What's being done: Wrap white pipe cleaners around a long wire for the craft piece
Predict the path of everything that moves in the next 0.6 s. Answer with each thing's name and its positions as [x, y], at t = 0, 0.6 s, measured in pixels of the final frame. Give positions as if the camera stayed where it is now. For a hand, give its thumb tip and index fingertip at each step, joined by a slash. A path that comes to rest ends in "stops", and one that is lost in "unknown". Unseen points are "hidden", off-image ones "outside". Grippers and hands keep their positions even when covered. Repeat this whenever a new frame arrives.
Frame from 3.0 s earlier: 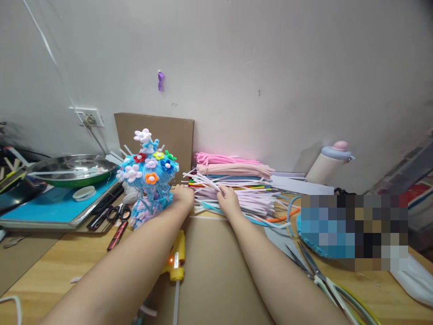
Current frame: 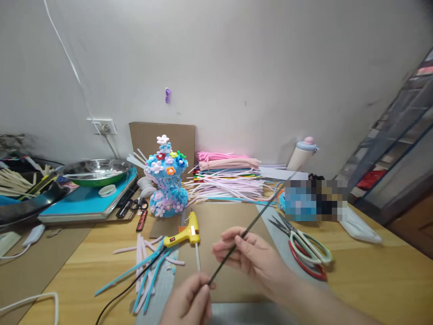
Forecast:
long dark green wire: [245, 233] [304, 187]
long dark green wire: [245, 233] [304, 187]
left hand: [212, 283]/[216, 292] [199, 292]/[210, 270]
right hand: [238, 237]/[228, 238] [266, 223]/[257, 222]

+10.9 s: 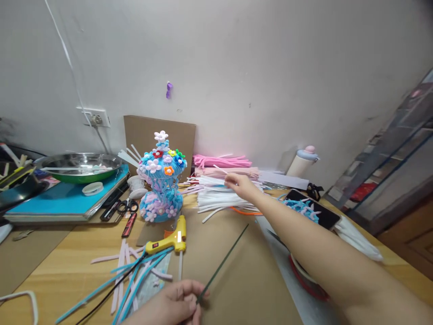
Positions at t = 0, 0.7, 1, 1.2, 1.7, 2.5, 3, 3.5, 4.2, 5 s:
long dark green wire: hidden [209, 251] [218, 251] [221, 260] [217, 216] [207, 199] [208, 204] [212, 194] [207, 197] [209, 205]
white pipe cleaner: [227, 174] [255, 206] [277, 261] [276, 266] [287, 253] [287, 254] [285, 252] [288, 251] [285, 252] [283, 255]
yellow hot glue gun: [172, 240] [172, 240] [172, 240] [172, 240] [172, 240] [177, 237] [188, 239] [60, 258] [30, 269] [30, 269]
bunch of blue and pink pipe cleaner offcuts: [130, 278] [130, 278] [130, 278] [130, 278] [130, 278] [130, 278] [130, 278] [130, 278] [137, 286] [156, 266]
right hand: [224, 183]/[223, 182] [261, 215]/[262, 218] [271, 218]/[267, 223] [267, 228]/[261, 226] [287, 216]/[290, 217] [285, 218]/[288, 216] [285, 220]/[288, 216] [286, 223]/[291, 218] [283, 222]/[287, 218] [282, 221]/[285, 219]

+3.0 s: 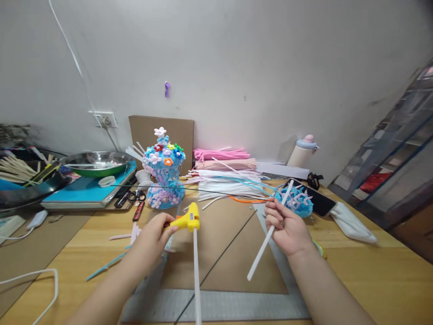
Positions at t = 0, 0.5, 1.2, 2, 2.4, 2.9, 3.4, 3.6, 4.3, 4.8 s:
yellow hot glue gun: [186, 219] [89, 232] [66, 240] stops
bunch of blue and pink pipe cleaner offcuts: [131, 244] [131, 244] [144, 250] [159, 237] [153, 228] [185, 207] [181, 211] stops
brown cardboard work sheet: [223, 247] [223, 247] [223, 247] [223, 247] [223, 247] [223, 247] [224, 249] [224, 251] [222, 249] [222, 236]
left hand: [175, 225]/[175, 227] [79, 249]/[75, 249] [149, 252]/[144, 228] [159, 243]/[160, 240] [157, 231]/[161, 225] [188, 212]/[190, 196] [199, 256]/[197, 230] [190, 280]/[185, 244] [153, 271]/[143, 244] [204, 228]/[198, 214]
right hand: [273, 203]/[275, 199] [275, 206]/[278, 201] [271, 205]/[274, 201] [269, 203]/[272, 202] [269, 203]/[272, 201] [270, 203]/[273, 200] [270, 204]/[272, 201] [270, 204]/[272, 201] [268, 204]/[271, 202] [265, 204]/[267, 203]

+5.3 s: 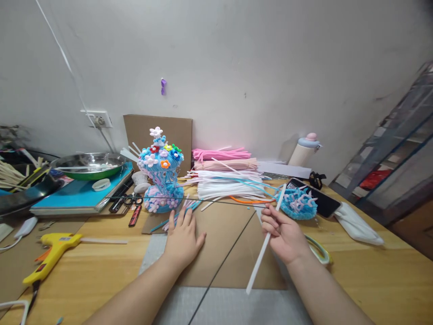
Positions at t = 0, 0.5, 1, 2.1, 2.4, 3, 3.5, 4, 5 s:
long dark green wire: [189, 200] [172, 250] [144, 254] [145, 230] [145, 233] [143, 235] [142, 241] [145, 237] [143, 237]
white pipe cleaner: [267, 238] [243, 253] [257, 225] [249, 229] [249, 230] [249, 233] [254, 244] stops
left hand: [204, 231]/[198, 220] [224, 237]/[234, 231] [212, 226]/[225, 224] [211, 229]/[217, 234] [213, 229]/[219, 233] [211, 231]/[215, 236] [218, 237]/[218, 248] [220, 240]/[229, 243] [222, 244]/[225, 253]
right hand: [267, 208]/[270, 206] [240, 222]/[238, 226] [261, 232]/[248, 218] [248, 234]/[238, 230] [247, 234]/[238, 231] [247, 235]/[238, 233] [235, 245]/[228, 240] [241, 244]/[234, 241] [237, 247]/[230, 249]

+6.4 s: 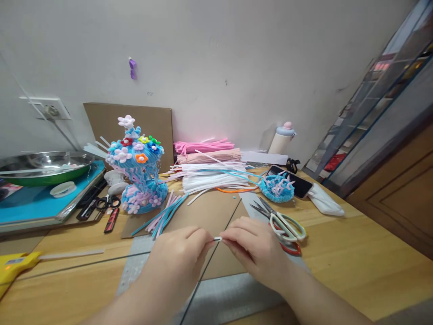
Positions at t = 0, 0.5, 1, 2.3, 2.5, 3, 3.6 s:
long dark green wire: [115, 259] [116, 248] [116, 263] [117, 266] [118, 258] [121, 245] [84, 295]
white pipe cleaner: [240, 239] [241, 240] [241, 236] [236, 242] [235, 244] [228, 256] [236, 270]
left hand: [208, 240]/[207, 251] [207, 242]/[208, 253] [209, 241]/[209, 251] [210, 243]/[212, 255] [210, 245]/[210, 258] [213, 251]/[212, 265] [216, 268]/[220, 288]
right hand: [227, 241]/[222, 242] [229, 244]/[225, 246] [231, 246]/[226, 248] [232, 254]/[226, 257] [231, 256]/[227, 259] [236, 253]/[228, 254] [237, 278]/[226, 281]

